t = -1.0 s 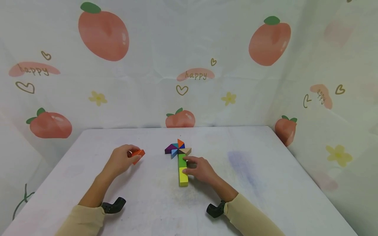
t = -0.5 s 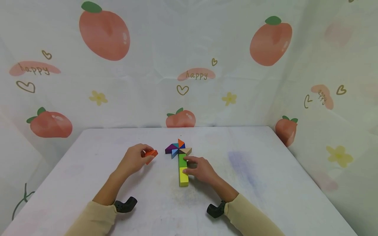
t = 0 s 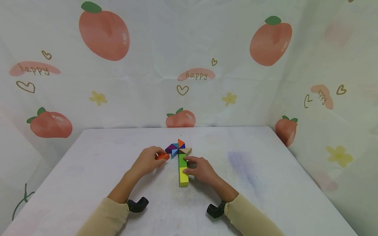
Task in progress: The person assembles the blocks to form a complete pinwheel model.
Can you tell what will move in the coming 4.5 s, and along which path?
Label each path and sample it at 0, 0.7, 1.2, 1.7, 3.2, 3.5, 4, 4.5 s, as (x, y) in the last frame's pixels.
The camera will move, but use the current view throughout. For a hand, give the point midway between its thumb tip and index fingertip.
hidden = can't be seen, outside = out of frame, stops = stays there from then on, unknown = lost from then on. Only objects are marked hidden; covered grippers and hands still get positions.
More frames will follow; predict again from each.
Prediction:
orange triangular block: (164, 157) (169, 162) (169, 163) (171, 163) (176, 159) stops
left hand: (164, 158) (169, 162) (165, 163) (167, 163) (174, 164) (174, 164) (174, 164) (169, 157)

